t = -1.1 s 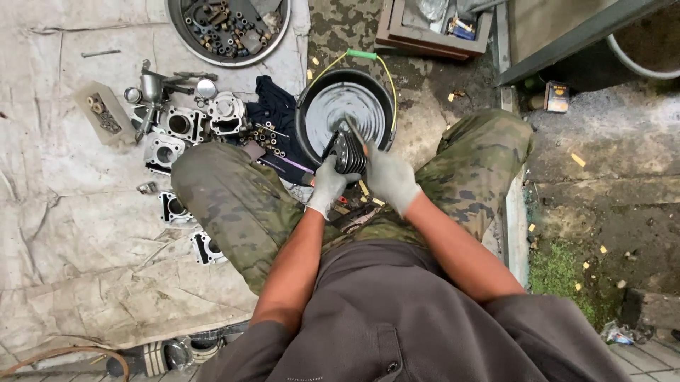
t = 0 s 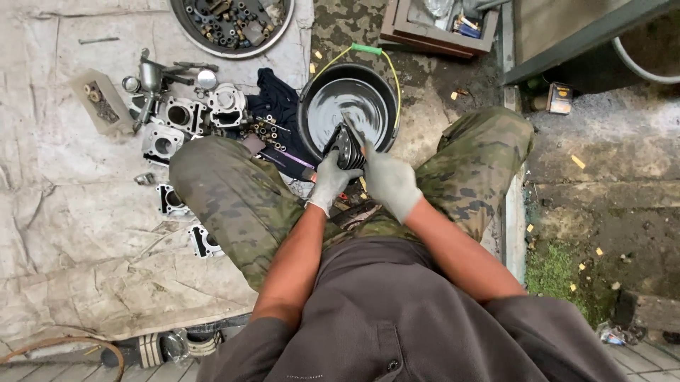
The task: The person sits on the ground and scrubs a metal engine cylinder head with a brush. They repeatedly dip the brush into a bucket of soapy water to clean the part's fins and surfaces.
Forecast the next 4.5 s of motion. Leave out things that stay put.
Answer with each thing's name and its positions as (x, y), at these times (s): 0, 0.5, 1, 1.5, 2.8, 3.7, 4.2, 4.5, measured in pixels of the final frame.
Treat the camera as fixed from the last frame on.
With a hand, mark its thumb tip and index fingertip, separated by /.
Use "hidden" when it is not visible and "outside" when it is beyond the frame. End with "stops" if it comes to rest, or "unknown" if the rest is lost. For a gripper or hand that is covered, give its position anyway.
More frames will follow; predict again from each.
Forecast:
orange-handled wire brush: (358, 138) (361, 142) (362, 134) (358, 123) (355, 131) (354, 122) (353, 111) (399, 107)
right hand: (369, 167)/(367, 142) (372, 174)/(373, 151) (370, 167)/(372, 144) (366, 151)/(368, 134) (369, 167)/(369, 143) (362, 155)/(362, 132) (365, 139)/(364, 125) (401, 121)/(406, 119)

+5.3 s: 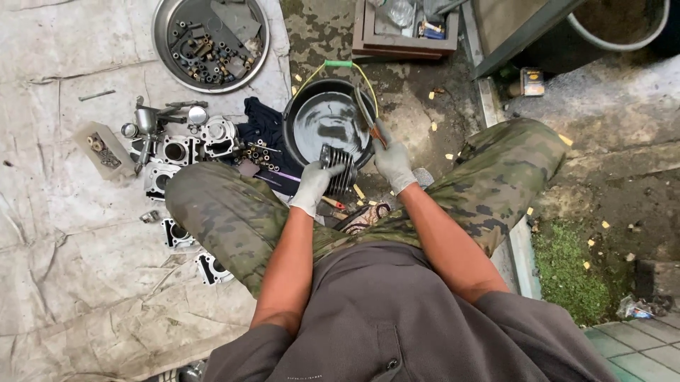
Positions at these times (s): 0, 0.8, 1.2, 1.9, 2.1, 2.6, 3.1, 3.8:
black finned cylinder head: (338, 170) (341, 185) (340, 182) (338, 176) stops
orange-handled wire brush: (368, 116) (350, 134) (347, 119) (342, 117) (345, 115) stops
left hand: (350, 167)/(338, 166) (353, 189)/(343, 179) (351, 191)/(342, 179) (351, 180)/(343, 167) (353, 177)/(344, 161) (349, 175)/(336, 152) (311, 159)/(300, 164) (335, 180)/(333, 185)
right hand: (371, 140)/(372, 121) (340, 155)/(359, 144) (356, 150)/(359, 133) (351, 140)/(355, 127) stops

